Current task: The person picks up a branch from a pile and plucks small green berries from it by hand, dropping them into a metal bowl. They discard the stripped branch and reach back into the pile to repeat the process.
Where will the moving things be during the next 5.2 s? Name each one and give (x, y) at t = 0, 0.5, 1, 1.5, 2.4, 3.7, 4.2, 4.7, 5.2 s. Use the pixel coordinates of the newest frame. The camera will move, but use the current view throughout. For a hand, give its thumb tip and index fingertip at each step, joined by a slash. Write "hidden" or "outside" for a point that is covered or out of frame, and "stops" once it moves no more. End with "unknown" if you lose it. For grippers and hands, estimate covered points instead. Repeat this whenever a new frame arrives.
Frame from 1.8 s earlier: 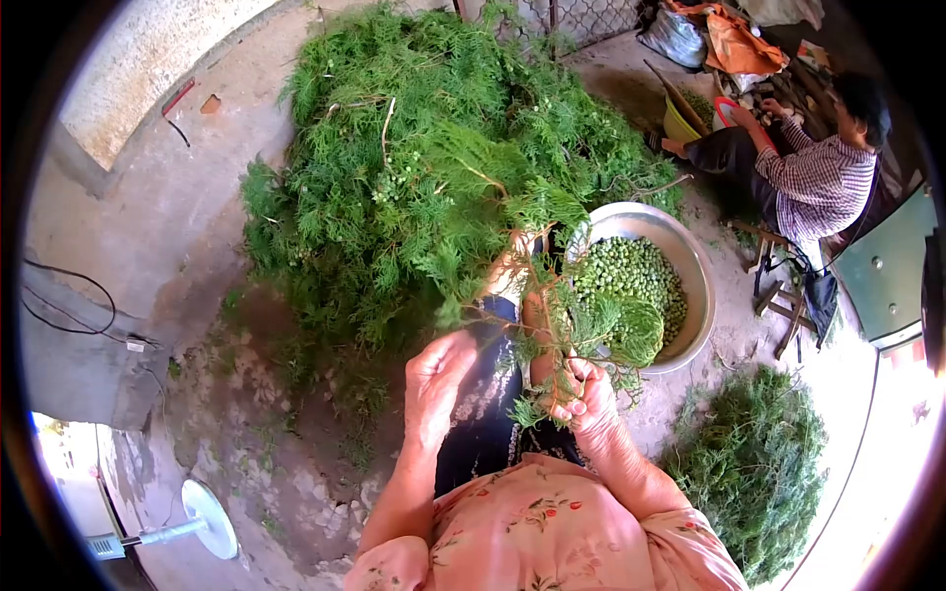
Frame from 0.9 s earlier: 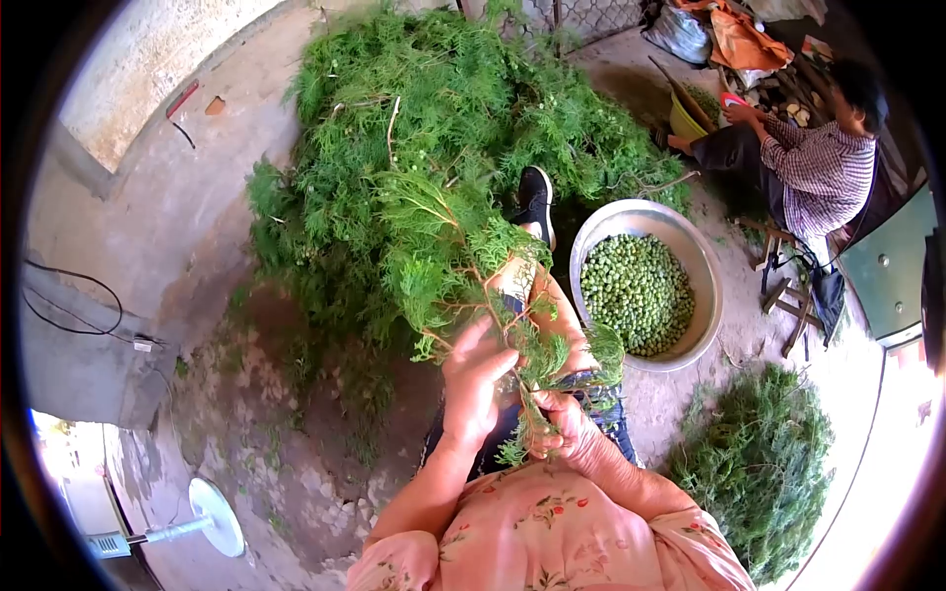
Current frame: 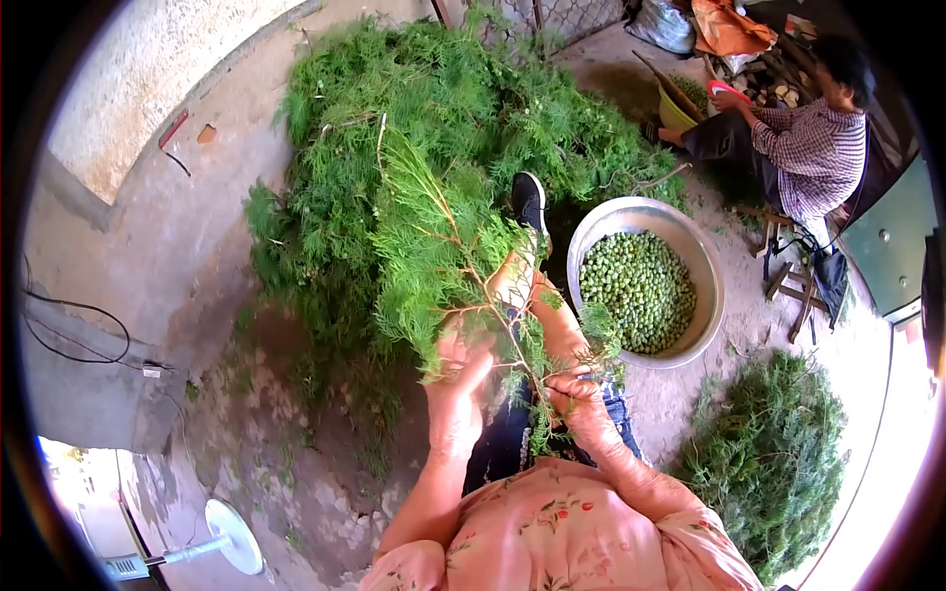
large forked cypress branch: (466, 266) (513, 251) (596, 251) (746, 331) hidden hidden hidden hidden hidden
left hand: (488, 356)/(465, 319) (437, 353)/(422, 330) (517, 388)/(522, 375) (522, 388)/(527, 377) (522, 404)/(527, 391) (520, 474)/(518, 450) (343, 449)/(354, 441) (357, 409)/(356, 406) (334, 371)/(323, 365)
right hand: (547, 394)/(540, 388) (574, 367)/(570, 358) (620, 345)/(612, 342) (730, 392)/(730, 392) (635, 371)/(625, 366) (522, 404)/(518, 396) (487, 406)/(484, 404) stops

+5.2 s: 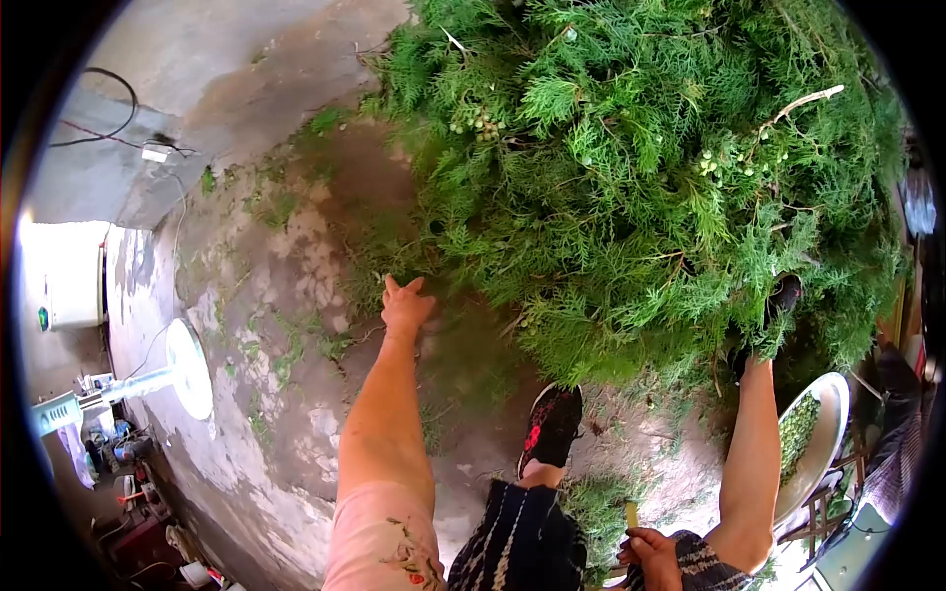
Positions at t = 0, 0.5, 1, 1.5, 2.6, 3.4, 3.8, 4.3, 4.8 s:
bunch of cypress sprigs: hidden hidden (451, 291) (482, 334) (614, 421) (666, 489) (668, 469) (697, 472) (710, 510)
left hand: (431, 301)/(416, 276) (494, 360)/(490, 337) (502, 350)/(473, 308) (511, 388)/(504, 363) (608, 448)/(610, 430) (527, 367)/(526, 311) (581, 373)/(584, 352) (642, 425)/(658, 397) (636, 473)/(655, 428)
right hand: (637, 538)/(630, 529) (626, 539)/(619, 530) (619, 539)/(613, 535) (617, 540)/(611, 533) (636, 486)/(664, 440) (682, 493)/(682, 487) (687, 483)/(688, 473) (704, 479)/(706, 470) (722, 506)/(723, 496)

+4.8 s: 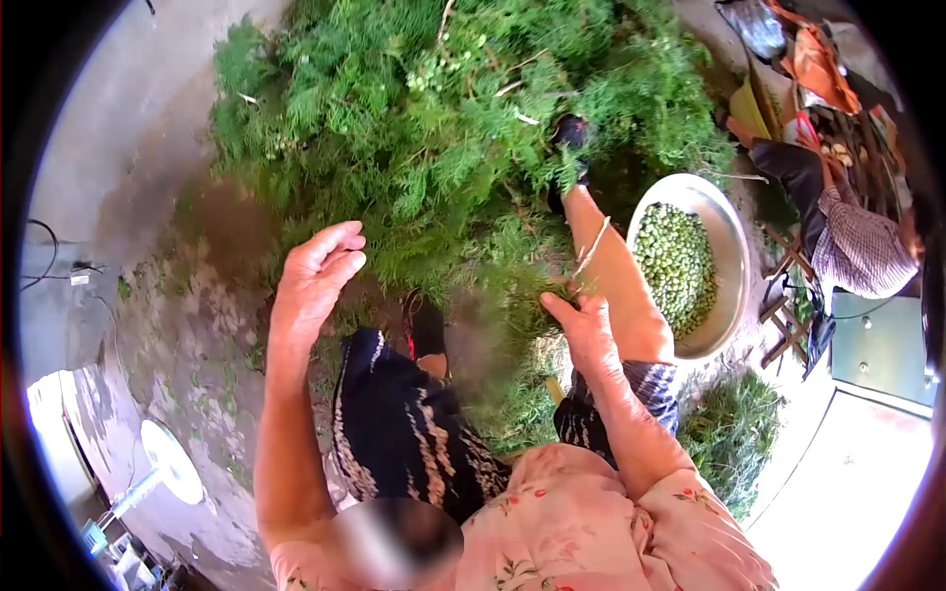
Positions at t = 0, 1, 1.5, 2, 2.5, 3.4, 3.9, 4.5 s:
bunch of cypress sprigs: (529, 300) (520, 372) (478, 472) (479, 439) (483, 401) (496, 401) (507, 397) (499, 390)
left hand: (360, 255)/(362, 226) (562, 457)/(551, 386) (548, 509)/(531, 468) (546, 491)/(532, 456) (556, 459)/(540, 413) (548, 461)/(534, 402) (552, 464)/(547, 405) (542, 436)/(521, 385)
right hand: (548, 295)/(552, 290) (602, 447)/(623, 432) (591, 504)/(584, 519) (564, 484)/(574, 460) (612, 455)/(610, 445) (563, 452)/(561, 440) (554, 454)/(558, 441) (564, 511)/(569, 511)

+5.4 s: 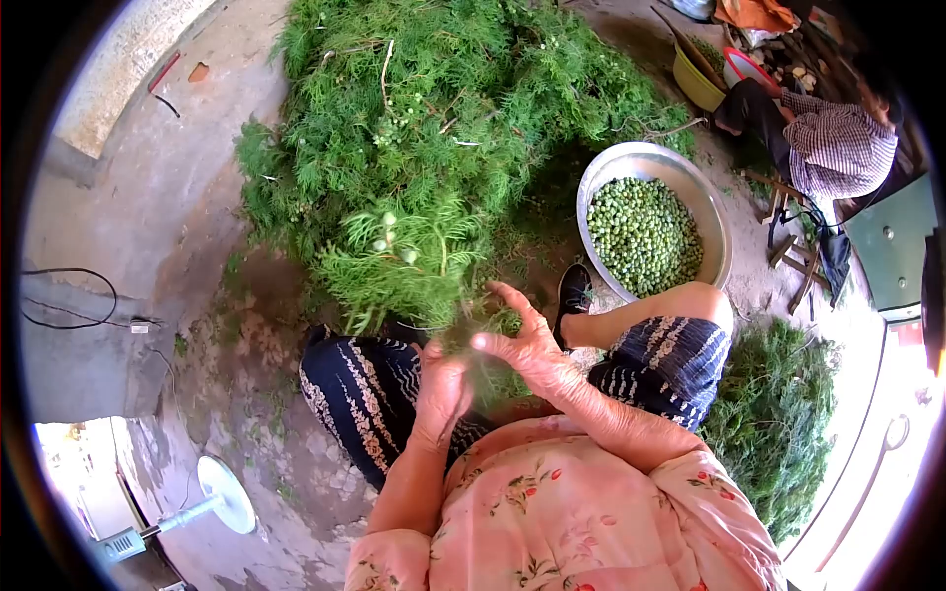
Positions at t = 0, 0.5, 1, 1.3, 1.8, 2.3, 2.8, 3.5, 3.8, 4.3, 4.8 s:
bunch of cypress sprigs: (414, 281) (446, 278) (445, 290) (448, 294) (444, 304) (466, 316) (476, 323) (489, 321) (494, 329) (499, 333) (501, 335)
left hand: (478, 348)/(471, 313) (502, 362)/(498, 333) (488, 343)/(473, 321) (466, 329)/(479, 305) (456, 313)/(462, 325) (497, 338)/(502, 347) (503, 349)/(498, 344) (521, 351)/(514, 355) (513, 355)/(506, 364) (520, 358)/(512, 372) (523, 362)/(515, 373)
right hand: (474, 340)/(489, 285) (487, 322)/(488, 295) (487, 324)/(487, 299) (491, 330)/(487, 306) (475, 376)/(469, 340) (490, 337)/(480, 317) (538, 305)/(533, 297) (532, 295)/(531, 298) (553, 276)/(554, 273) (523, 321)/(527, 306) (521, 330)/(515, 315)

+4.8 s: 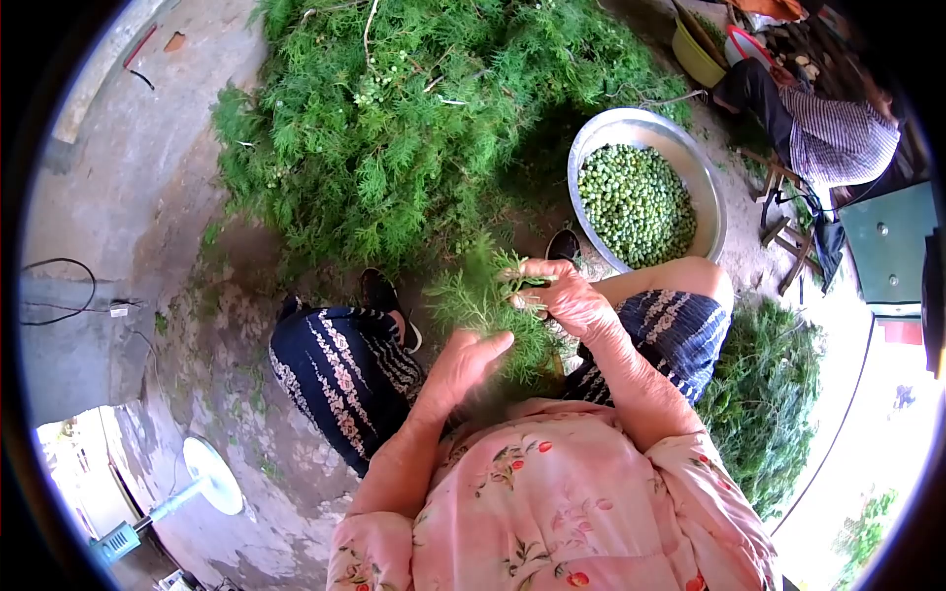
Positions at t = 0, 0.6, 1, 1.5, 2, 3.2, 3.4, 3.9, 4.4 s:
bunch of cypress sprigs: (488, 303) (476, 298) (451, 292) (422, 264) (446, 227) hidden hidden hidden hidden
left hand: (512, 333)/(503, 345) (477, 304)/(472, 316) (413, 277)/(436, 281) (429, 279)/(446, 274) (431, 278)/(436, 256) (271, 194)/(278, 192) (250, 203)/(258, 198) (278, 207)/(289, 203) (283, 204)/(293, 202)
right hand: (510, 299)/(504, 281) (624, 205)/(618, 203) (619, 215)/(617, 205) (438, 334)/(466, 269) (473, 287)/(465, 256) (523, 213)/(524, 205) (476, 269)/(476, 265) (397, 269)/(388, 261) (477, 266)/(468, 265)

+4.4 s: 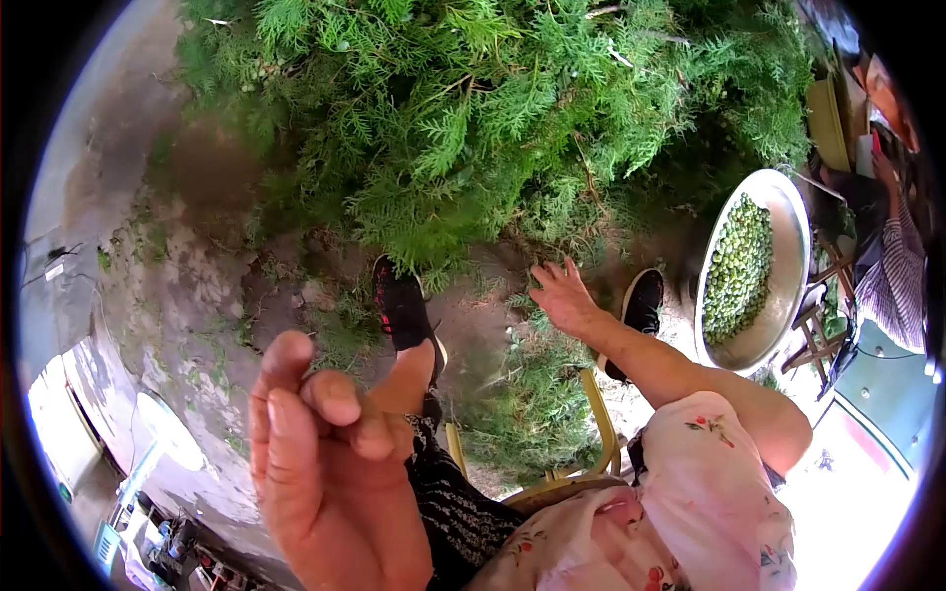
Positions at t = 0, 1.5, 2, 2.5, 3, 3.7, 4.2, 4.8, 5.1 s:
tiny cypress twig with berries: hidden hidden hidden hidden (544, 232) (670, 311) (701, 402) (681, 388) (723, 403)
left hand: (270, 394)/(292, 332) (231, 412)/(253, 328) (291, 361)/(322, 265) (346, 329)/(384, 229) (342, 308)/(376, 211) (586, 376)/(600, 294) (649, 416)/(691, 371) (637, 411)/(684, 377) (678, 444)/(694, 396)
right hand: (553, 301)/(539, 292) (499, 257)/(487, 232) (530, 233)/(526, 202) (563, 288)/(563, 273) (534, 255)/(547, 239) (697, 326)/(680, 313) (719, 467)/(703, 390) (688, 417)/(665, 406) (716, 421)/(702, 435)

